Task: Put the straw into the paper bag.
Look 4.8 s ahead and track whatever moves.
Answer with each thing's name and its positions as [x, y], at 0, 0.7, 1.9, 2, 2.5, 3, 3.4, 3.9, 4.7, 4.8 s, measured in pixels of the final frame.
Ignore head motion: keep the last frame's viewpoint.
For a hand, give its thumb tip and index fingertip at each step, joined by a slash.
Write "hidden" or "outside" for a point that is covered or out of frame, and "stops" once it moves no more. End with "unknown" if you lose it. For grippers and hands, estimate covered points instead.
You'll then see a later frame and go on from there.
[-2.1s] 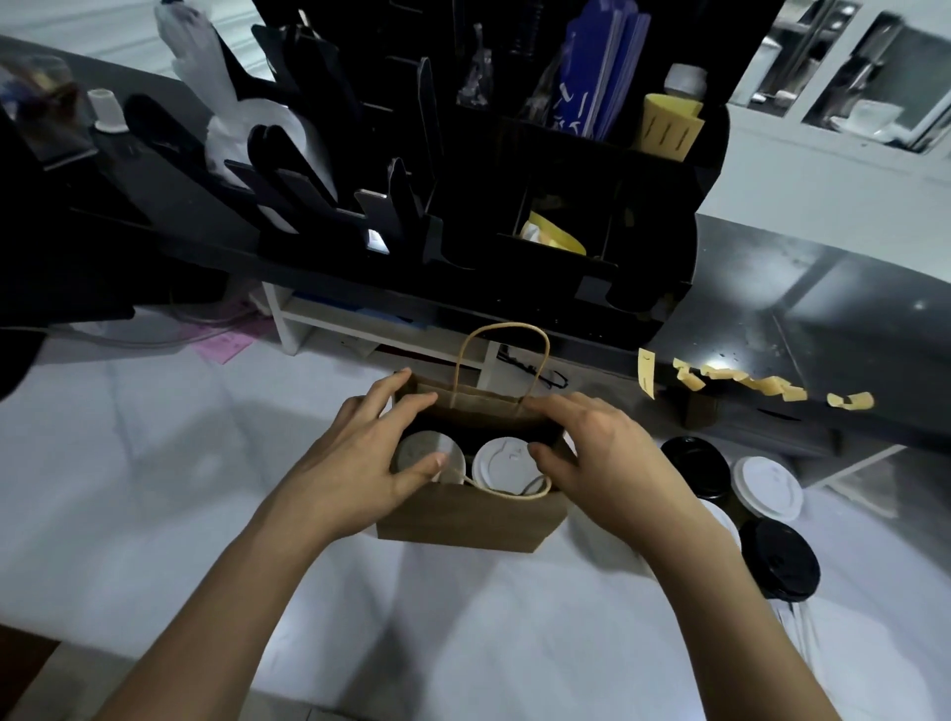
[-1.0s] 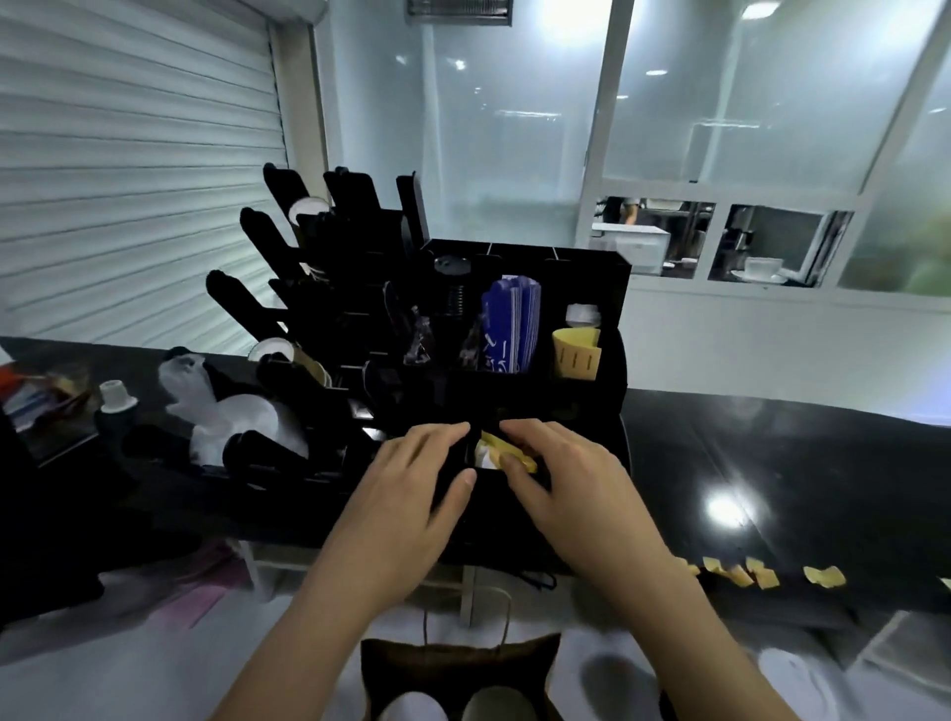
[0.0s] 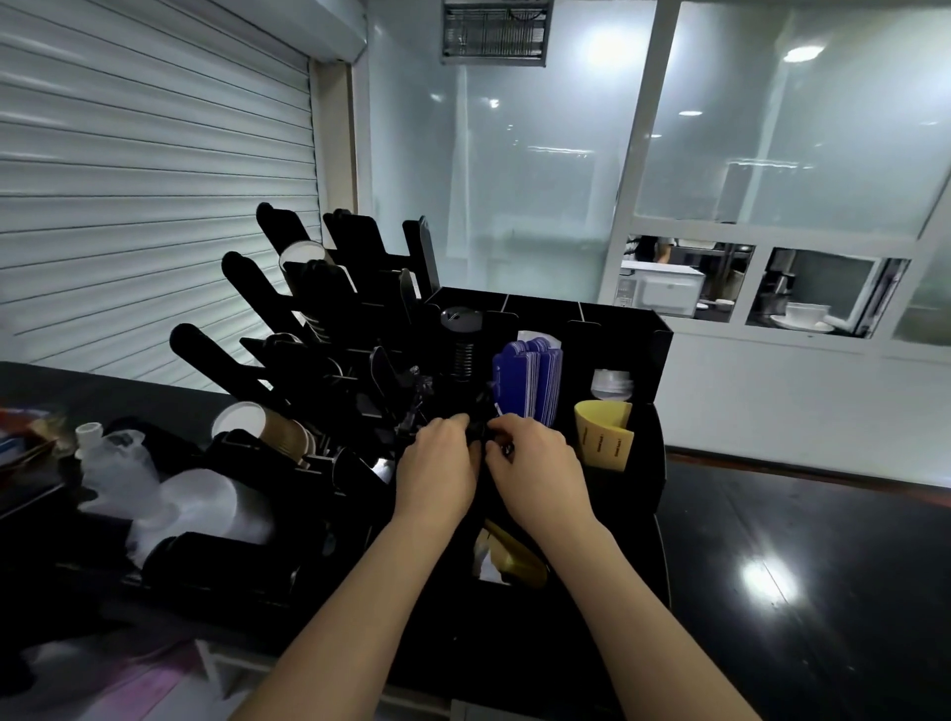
dark wrapped straws: hidden [481, 410] [452, 404] [449, 423] [454, 551] outside outside outside hidden hidden
left hand: [473, 435]/[467, 416] [464, 403]/[466, 393] [390, 343]/[401, 339] [388, 362]/[399, 358] [403, 507]/[403, 514] outside outside outside outside outside
right hand: [489, 440]/[489, 420] [497, 437]/[496, 413] [467, 442]/[471, 412] [473, 459]/[474, 431] [514, 602]/[509, 586] outside outside outside outside outside

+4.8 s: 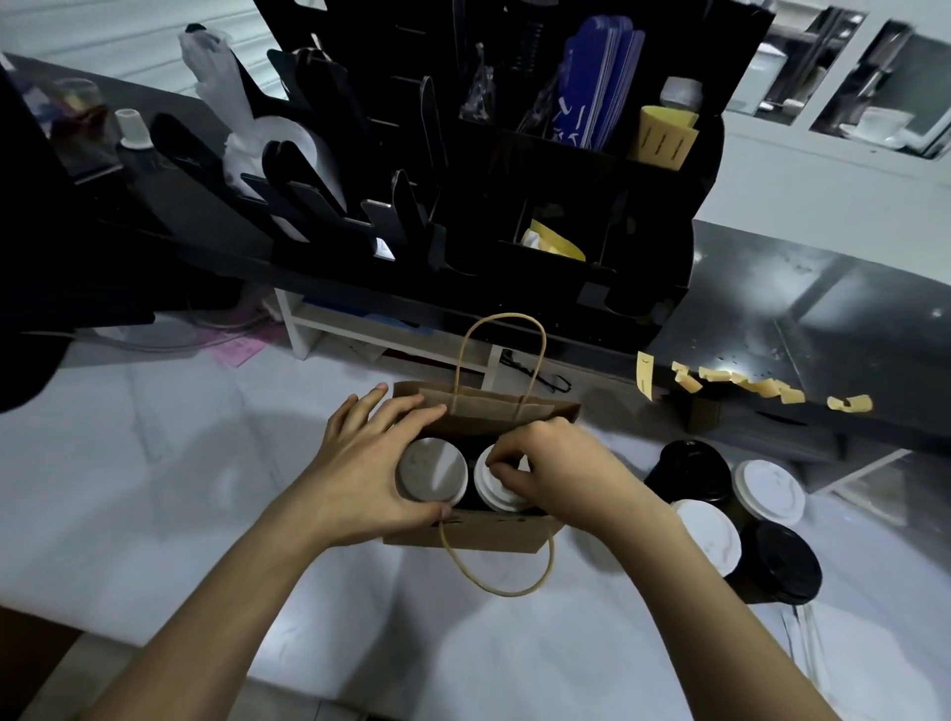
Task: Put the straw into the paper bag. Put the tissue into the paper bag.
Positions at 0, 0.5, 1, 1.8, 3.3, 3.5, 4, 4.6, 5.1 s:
brown paper bag: [475, 483] [477, 485] [381, 443] stops
white tissue: [862, 662] [862, 662] [862, 662] [862, 662] [862, 662] [867, 658] [869, 657] [864, 653] [886, 665]
left hand: [452, 507]/[443, 397] [459, 496]/[452, 394] [474, 428]/[488, 391] [721, 519]/[746, 485] [871, 695]/[874, 665] [867, 693]/[868, 664] [858, 685]/[859, 659] [854, 682]/[855, 660] [862, 687]/[869, 667]
right hand: [499, 462]/[490, 470] [560, 437]/[549, 435] [578, 442]/[568, 425] [754, 529]/[747, 503] [859, 704]/[864, 679] [859, 703]/[857, 685] [898, 720]/[871, 695] [862, 691]/[852, 688] [900, 676]/[892, 662]

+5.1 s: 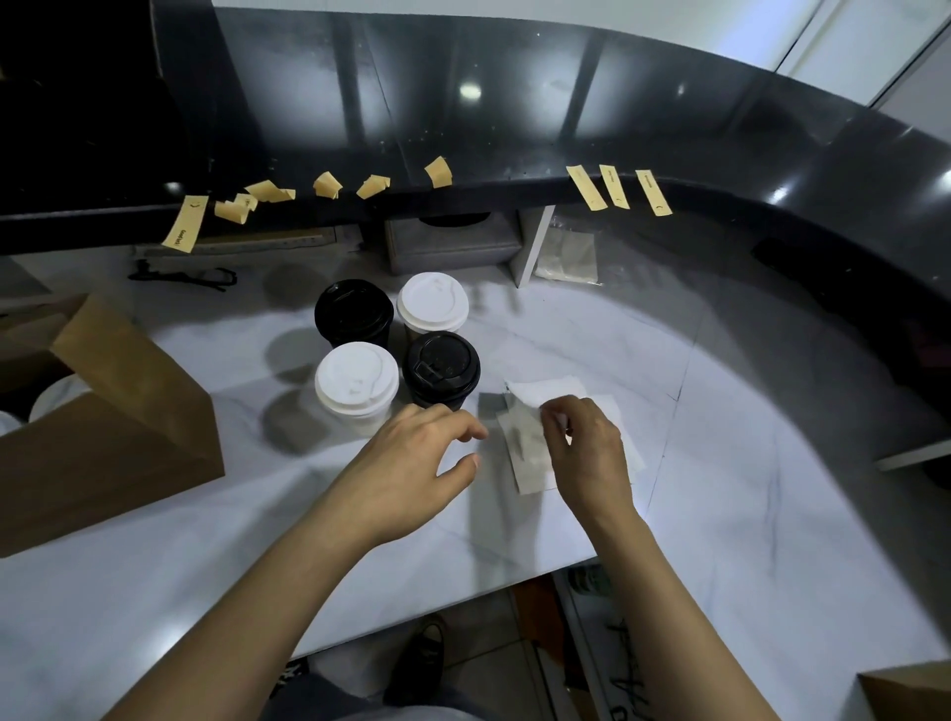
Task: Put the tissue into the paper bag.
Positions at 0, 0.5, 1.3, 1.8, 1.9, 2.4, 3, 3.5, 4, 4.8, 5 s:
brown paper bag: [101, 434] [101, 434] [101, 434] [101, 434] [101, 434] [101, 434] [161, 439] [171, 436] [175, 428] [181, 421] [184, 422]
white tissue: [544, 413] [471, 455] [186, 412] [23, 306] outside outside outside outside outside stops
left hand: [477, 452]/[490, 429] [443, 438]/[457, 374] [155, 389]/[165, 384] outside outside outside outside outside outside outside outside
right hand: [553, 417]/[546, 409] [481, 414]/[482, 379] [238, 357]/[230, 348] [103, 236]/[96, 224] [89, 217]/[85, 209] outside outside outside outside outside/[4, 407] [32, 407]/[10, 407]

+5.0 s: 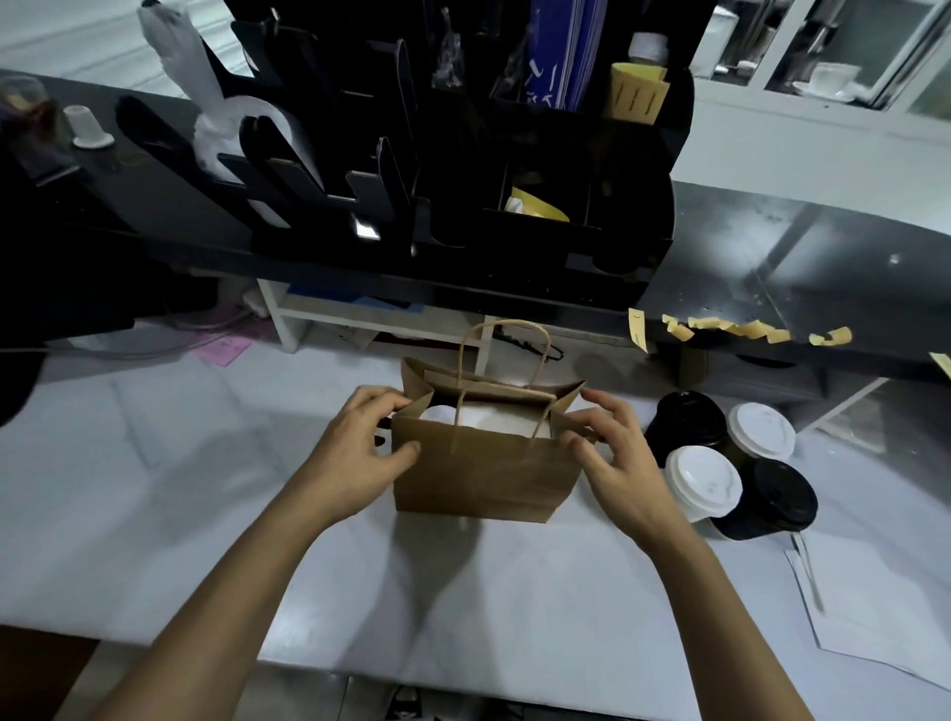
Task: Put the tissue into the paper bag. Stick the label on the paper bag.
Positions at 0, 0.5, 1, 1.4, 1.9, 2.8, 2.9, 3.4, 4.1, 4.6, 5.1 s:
brown paper bag: [484, 453] [487, 450] [497, 451] [502, 448] [508, 442] [506, 441] [506, 442] [492, 450] [484, 455] [509, 441] [514, 440]
tan sticker label: [637, 329] [637, 329] [637, 329] [637, 329] [637, 329] [643, 317] [632, 326] [555, 386] [501, 419] [446, 408] [442, 409]
left hand: [421, 442]/[422, 418] [418, 418]/[414, 399] [437, 419]/[439, 395] [440, 412]/[441, 408] [442, 408]/[441, 405] [443, 409]/[443, 404] [442, 408]/[445, 402] [439, 412]/[444, 402] [431, 414]/[431, 406] [430, 419]/[434, 409] [425, 419]/[450, 392]
right hand: [563, 434]/[554, 431] [563, 428]/[561, 418] [573, 422]/[574, 413] [574, 417]/[592, 394] [647, 354]/[618, 365] [632, 328]/[622, 330] [628, 336]/[612, 337] [547, 406]/[534, 408] [499, 435]/[489, 439] [444, 415]/[432, 423] [442, 410]/[432, 425]

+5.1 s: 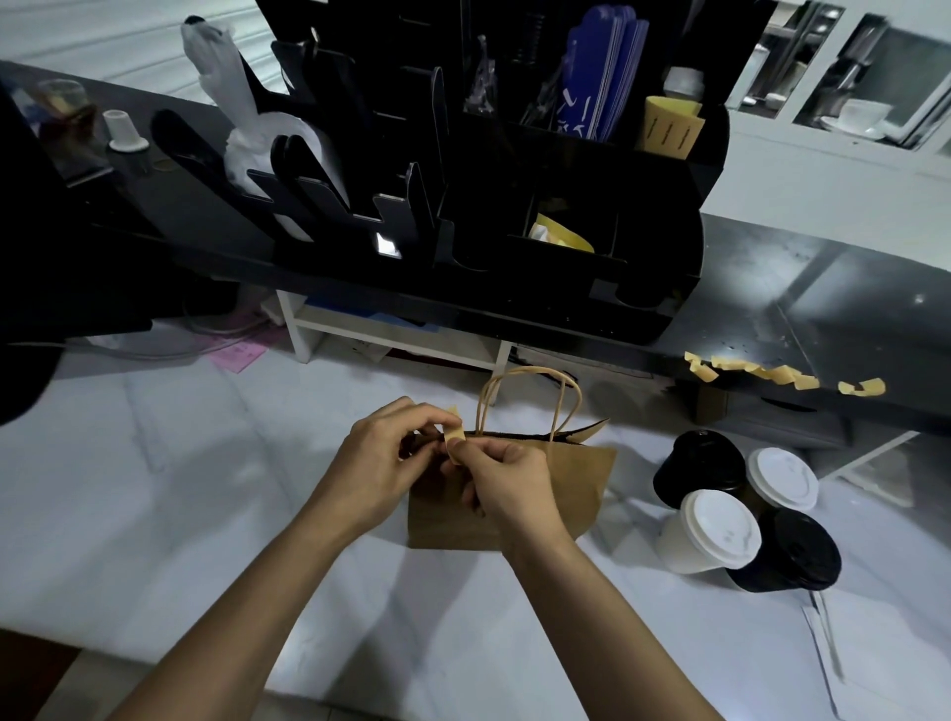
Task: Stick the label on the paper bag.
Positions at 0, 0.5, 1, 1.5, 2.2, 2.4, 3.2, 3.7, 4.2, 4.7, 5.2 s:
brown paper bag: [528, 479] [526, 478] [529, 480] [522, 477] [479, 486] [479, 484] [509, 492] [505, 483] [521, 479] [515, 483] [513, 486]
tan sticker label: [453, 437] [452, 446] [453, 454] [452, 453] [430, 441] [428, 438] [440, 442] stops
tan sticker label: [701, 369] [701, 369] [701, 369] [701, 369] [701, 369] [701, 369] [701, 369] [701, 369] [701, 366] [684, 362] [598, 439]
left hand: [435, 447]/[463, 422] [438, 438]/[458, 433] [439, 443]/[459, 435] [444, 442]/[458, 441] [430, 421]/[429, 429] [426, 422]/[428, 428] [517, 463]/[516, 415] [536, 446]/[533, 385] [549, 440]/[543, 394] [547, 446]/[540, 399] [552, 441]/[547, 424]
right hand: [453, 440]/[442, 455] [453, 439]/[441, 456] [451, 433]/[444, 463] [450, 452]/[462, 498] [528, 441]/[539, 471] [556, 434]/[587, 429] [560, 443]/[577, 434] [636, 414]/[617, 422] [699, 362]/[674, 374] [669, 368]/[657, 374] [598, 434]/[587, 448]

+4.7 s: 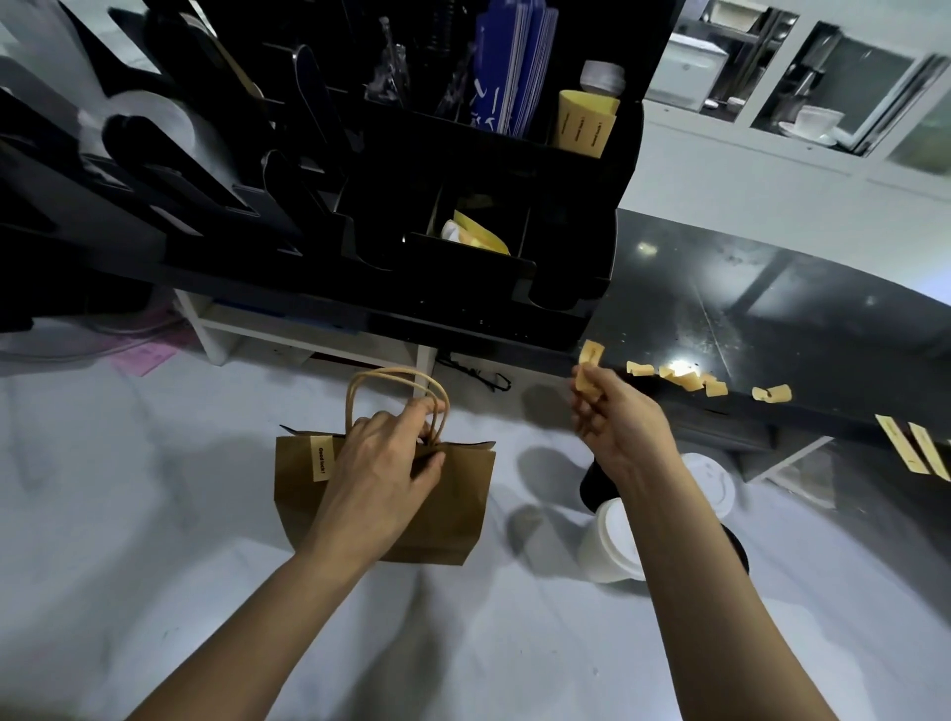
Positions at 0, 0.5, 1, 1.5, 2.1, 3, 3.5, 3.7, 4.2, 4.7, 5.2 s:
brown paper bag: [404, 498] [403, 501] [395, 501] [392, 500] [387, 499] [381, 502] [379, 500] [378, 501] [407, 498] [372, 504] [375, 502]
tan sticker label: [588, 369] [488, 451] [471, 451] [471, 452] [471, 469] stops
left hand: [444, 457]/[436, 408] [448, 453]/[445, 434] [449, 447]/[450, 433] [448, 448]/[456, 423] [453, 439]/[469, 434] [462, 445]/[471, 440] [470, 450]/[469, 450] [470, 450]/[470, 443] [396, 466]/[408, 426] [311, 473]/[272, 429] [315, 470]/[298, 468]
right hand: [576, 375]/[565, 380] [492, 445]/[479, 461] [471, 442]/[460, 465] [469, 436]/[463, 465] [468, 449]/[464, 470] [466, 483]/[487, 493] [459, 486]/[466, 494] [460, 482]/[465, 495] [462, 477]/[465, 487] [454, 496]/[464, 491] [449, 512]/[462, 503]

